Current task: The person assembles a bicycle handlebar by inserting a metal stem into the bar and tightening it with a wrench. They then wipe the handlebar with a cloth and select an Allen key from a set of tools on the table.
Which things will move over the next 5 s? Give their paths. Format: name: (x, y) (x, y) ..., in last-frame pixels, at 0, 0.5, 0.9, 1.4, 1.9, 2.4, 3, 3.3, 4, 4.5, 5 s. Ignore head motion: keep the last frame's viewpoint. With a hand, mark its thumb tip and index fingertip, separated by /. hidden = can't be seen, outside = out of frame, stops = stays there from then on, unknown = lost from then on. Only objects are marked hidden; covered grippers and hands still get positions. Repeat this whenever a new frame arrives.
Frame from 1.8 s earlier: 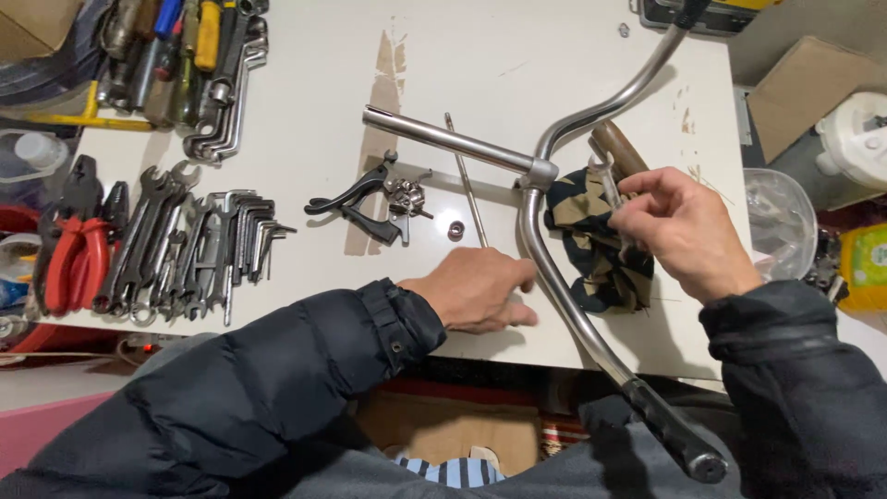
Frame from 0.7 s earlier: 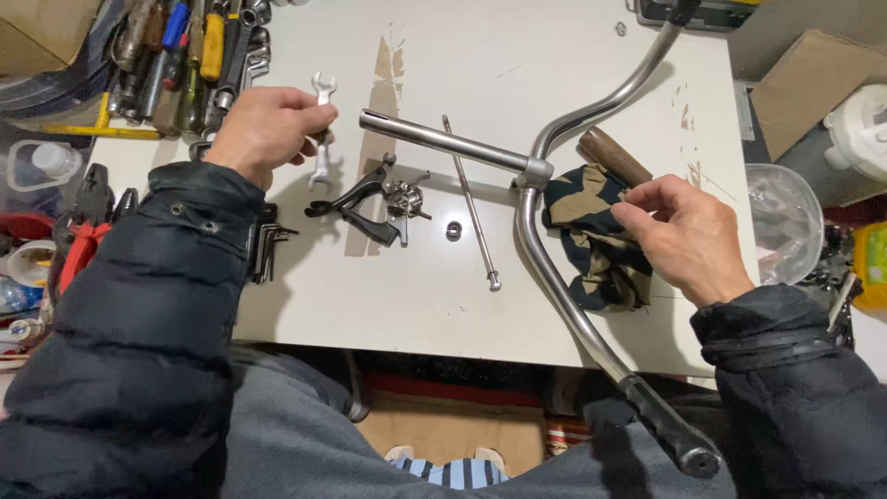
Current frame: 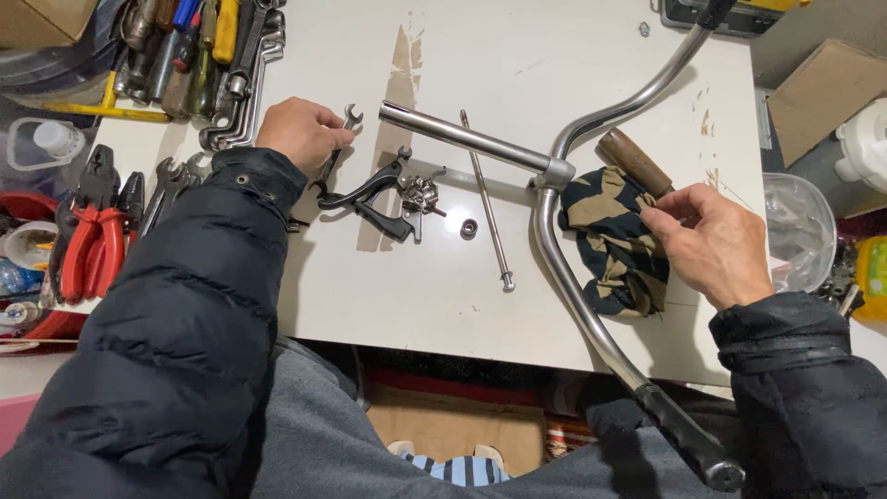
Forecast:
left hand: (352, 135)/(341, 134) (355, 140)/(347, 133) (329, 105)/(339, 105) (342, 35)/(321, 114) (333, 82)/(341, 115) (314, 81)/(336, 105) (297, 56)/(316, 81) (283, 91)/(295, 74) (300, 83)/(313, 68) (322, 95)/(328, 78) (332, 139)/(334, 134)
right hand: (646, 212)/(656, 217) (636, 219)/(647, 221) (636, 220)/(646, 221) (633, 222)/(639, 225) (629, 203)/(638, 264) (639, 200)/(670, 241) (695, 208)/(731, 258) (680, 190)/(687, 215) (658, 195)/(665, 203) (660, 196)/(665, 201) (646, 201)/(654, 204)

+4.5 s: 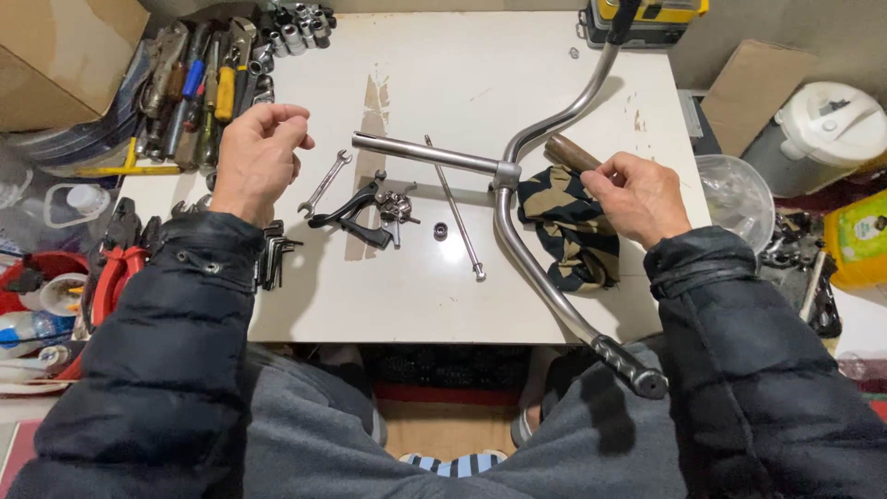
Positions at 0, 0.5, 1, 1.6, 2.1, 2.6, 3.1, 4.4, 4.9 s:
wooden-handled screwdriver: (606, 176) (606, 176) (606, 176) (606, 176) (606, 176) (606, 176) (601, 174) (516, 182) (429, 187)
left hand: (300, 125)/(305, 112) (314, 162)/(316, 159) (309, 165)/(318, 166) (315, 169)/(319, 168) (314, 172)/(319, 163) (331, 162)/(335, 169) (335, 167)/(338, 170) (459, 226)/(443, 168) (429, 207)/(427, 188)
right hand: (588, 177)/(595, 181) (581, 184)/(590, 186) (571, 182)/(580, 197) (568, 186)/(577, 197) (567, 187)/(576, 201) (565, 196)/(573, 196) (579, 191)/(590, 179) (532, 174)/(504, 162) (473, 191)/(468, 157)

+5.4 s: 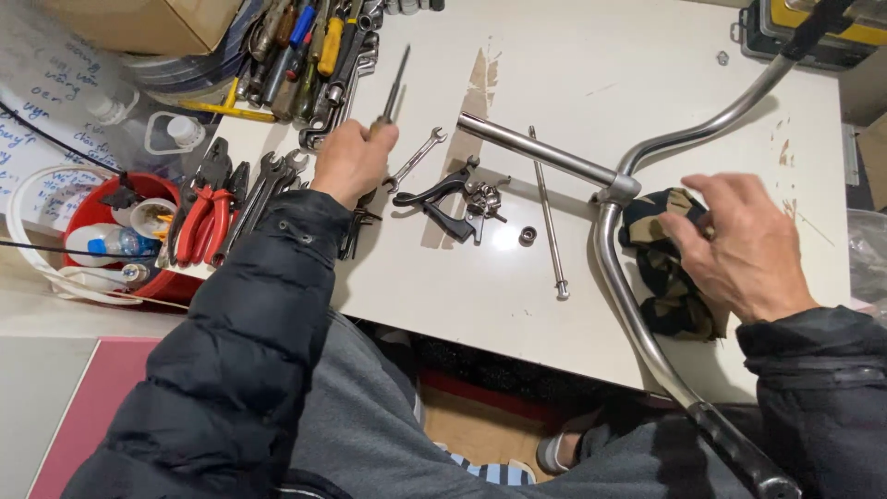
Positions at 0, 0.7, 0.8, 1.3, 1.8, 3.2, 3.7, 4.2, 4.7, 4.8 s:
wooden-handled screwdriver: (383, 125) (396, 146) stops
black and tan cloth: (674, 261) (675, 255) (674, 255) (684, 264) (698, 267) (689, 267) stops
left hand: (390, 125)/(373, 150) (407, 159)/(376, 154) (406, 161)/(375, 157) (399, 159)/(373, 154) (408, 130)/(398, 118) (469, 137)/(451, 168) (473, 156)/(471, 162) (512, 202)/(520, 201) (566, 221)/(568, 202) (585, 218)/(586, 190)
right hand: (665, 218)/(685, 178) (654, 258)/(662, 217) (659, 252)/(673, 207) (715, 261)/(699, 243) (713, 267)/(712, 245) (693, 259)/(696, 235) (689, 258)/(694, 232) (702, 259)/(711, 231) (695, 260)/(705, 231) (693, 257)/(706, 226)

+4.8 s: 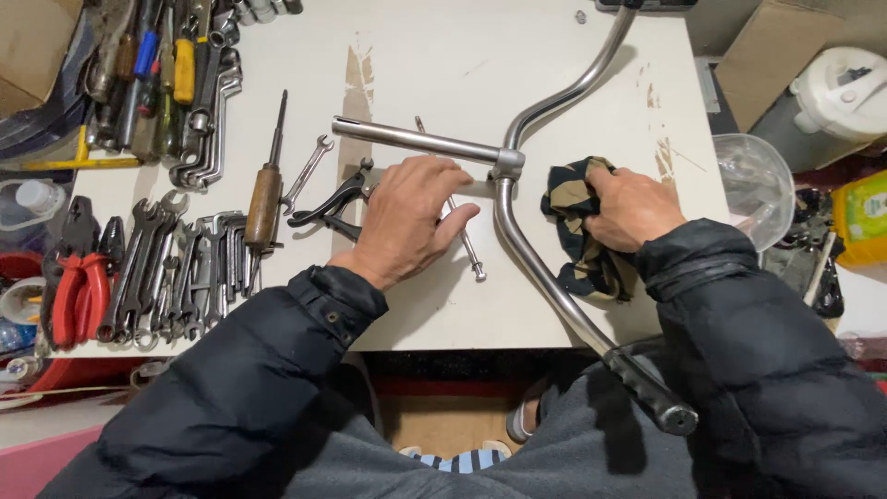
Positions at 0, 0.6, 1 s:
left hand: (474, 206)/(468, 178) (506, 183)/(489, 143) (525, 182)/(499, 151)

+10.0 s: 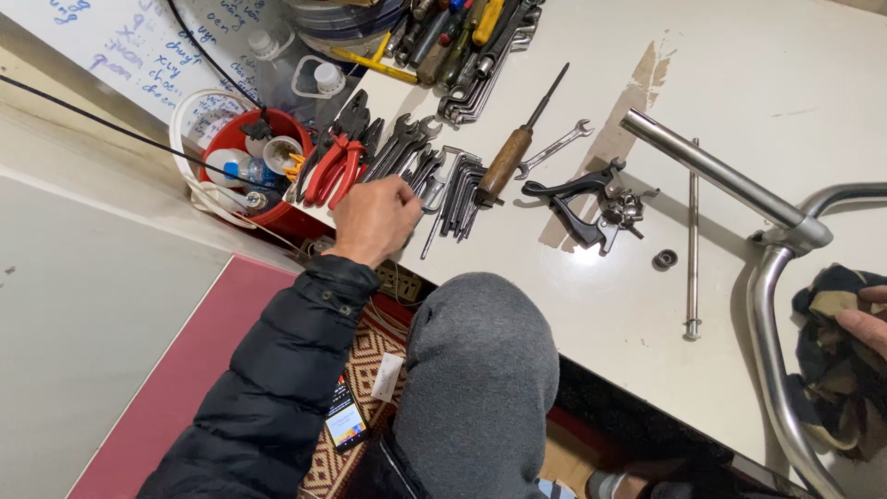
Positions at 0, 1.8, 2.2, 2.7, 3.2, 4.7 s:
chrome bicycle handlebar with stem: (801, 234) (801, 234) (801, 234) (801, 234) (801, 234) (813, 198)
L-shaped Allen key: hidden hidden hidden (649, 249) (826, 350) outside
left hand: (415, 205)/(410, 203) (440, 206)/(422, 226) (430, 202)/(417, 217) (633, 251)/(606, 263) (832, 373)/(760, 348) (874, 182)/(823, 219)

